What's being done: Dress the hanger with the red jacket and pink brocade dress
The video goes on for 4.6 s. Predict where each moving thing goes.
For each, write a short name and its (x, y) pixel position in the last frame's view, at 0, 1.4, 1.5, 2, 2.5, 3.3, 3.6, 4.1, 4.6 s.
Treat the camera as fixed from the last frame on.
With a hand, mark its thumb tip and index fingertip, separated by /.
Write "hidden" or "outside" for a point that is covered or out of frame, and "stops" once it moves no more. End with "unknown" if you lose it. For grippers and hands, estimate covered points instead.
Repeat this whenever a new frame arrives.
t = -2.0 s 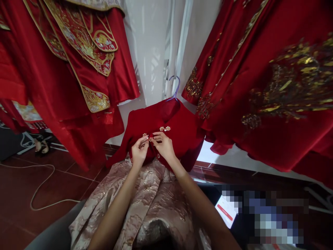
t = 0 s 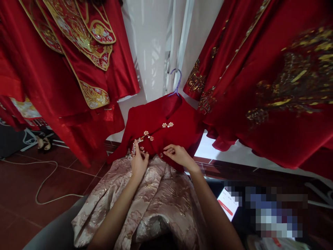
left hand: (148, 154)/(136, 142) (147, 155)/(145, 150) (147, 155)/(146, 148) (145, 150)/(140, 144) (147, 153)/(145, 148) (146, 152)/(145, 149) (145, 153)/(144, 149) (147, 153)/(146, 149) (148, 153)/(146, 152)
right hand: (165, 153)/(164, 151) (156, 156)/(160, 152) (154, 156)/(160, 150) (152, 155)/(153, 151) (148, 150)/(147, 148) (149, 150)/(146, 147) (149, 150)/(146, 147) (160, 148)/(157, 147) (152, 152)/(151, 148)

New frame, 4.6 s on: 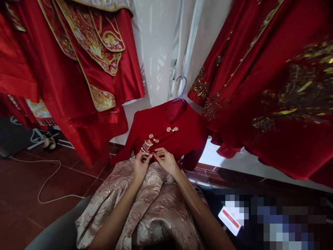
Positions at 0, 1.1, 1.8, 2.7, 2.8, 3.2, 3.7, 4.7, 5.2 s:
red jacket with floral clasps: (168, 134) (170, 134) (172, 133) (169, 135) (169, 131) (168, 120) (172, 136) (166, 143) (166, 143)
pink brocade dress: (150, 203) (150, 203) (150, 203) (150, 203) (150, 203) (150, 203) (154, 187) (154, 186) (155, 192)
left hand: (152, 156)/(150, 155) (158, 139)/(159, 138) (174, 133)/(174, 129) (165, 124)/(169, 118) (159, 121)/(166, 111) (139, 114)/(141, 105) (134, 131)/(137, 127) (137, 119)/(138, 121) (164, 131)/(165, 133)
right hand: (156, 156)/(155, 152) (170, 159)/(174, 157) (176, 171)/(179, 168) (178, 116)/(175, 113) (172, 114)/(180, 113) (191, 117)/(196, 120) (199, 123)/(196, 130) (213, 124)/(213, 124) (210, 155)/(208, 157)

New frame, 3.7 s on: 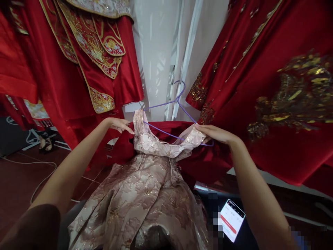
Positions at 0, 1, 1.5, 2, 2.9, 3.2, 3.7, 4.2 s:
red jacket with floral clasps: (170, 139) (164, 146) stops
left hand: (133, 133)/(135, 129) (135, 122)/(136, 124) (163, 134)/(163, 136) (169, 127)/(170, 133) (156, 129)/(150, 134) (153, 127)/(147, 132) (151, 125)/(146, 131) (151, 126)/(149, 131)
right hand: (196, 127)/(193, 133) (210, 128)/(211, 128) (207, 159)/(205, 161) (202, 155)/(201, 157) (218, 146)/(219, 146) (219, 147)/(219, 148) (222, 149)/(221, 151) (221, 146)/(219, 148)

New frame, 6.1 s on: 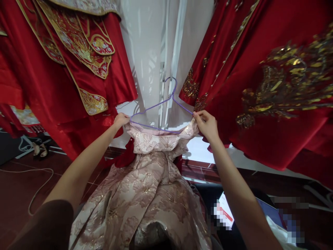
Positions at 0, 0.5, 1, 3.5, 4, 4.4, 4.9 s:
red jacket with floral clasps: (127, 154) (127, 154) (127, 151) (159, 127) (163, 127) (160, 129) (157, 132)
pink brocade dress: (147, 187) (147, 188) (146, 189) (145, 207) stops
left hand: (129, 122)/(128, 119) (146, 111)/(146, 108) (136, 135)/(134, 134) (146, 115)/(146, 112) (149, 118)/(148, 115) (153, 122)/(149, 118) (145, 122)/(145, 119)
right hand: (195, 114)/(195, 117) (194, 115)/(194, 118) (193, 115)/(193, 118) (179, 111)/(182, 109) (202, 123)/(207, 123) (175, 119)/(176, 121) (168, 127)/(173, 129)

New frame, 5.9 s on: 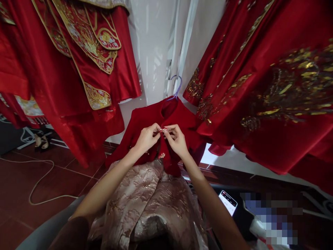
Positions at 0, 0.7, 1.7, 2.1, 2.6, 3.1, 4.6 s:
left hand: (160, 134)/(161, 132) (163, 136)/(164, 136) (144, 139)/(144, 137) (151, 142)/(149, 138) (151, 141)/(151, 138) (149, 142)/(150, 140) (147, 157)/(148, 155)
right hand: (165, 132)/(166, 129) (167, 135)/(164, 126) (181, 145)/(179, 137) (158, 139)/(163, 131) (155, 140)/(159, 131) (155, 139)/(157, 133) (157, 161)/(160, 158)

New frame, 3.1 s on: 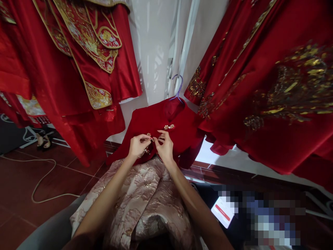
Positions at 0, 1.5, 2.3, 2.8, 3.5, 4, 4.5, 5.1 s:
left hand: (150, 141)/(151, 139) (148, 157)/(149, 154) (148, 156)/(149, 155) (149, 156)/(150, 152) (150, 155)/(150, 152) (149, 156)/(150, 155) (149, 157)/(148, 152) (150, 156)/(150, 155)
right hand: (156, 138)/(158, 132) (158, 160)/(161, 157) (154, 156)/(151, 154) (152, 154)/(149, 151) (152, 154)/(150, 152) (153, 154)/(150, 152) (160, 148)/(157, 147) (154, 155)/(153, 153)

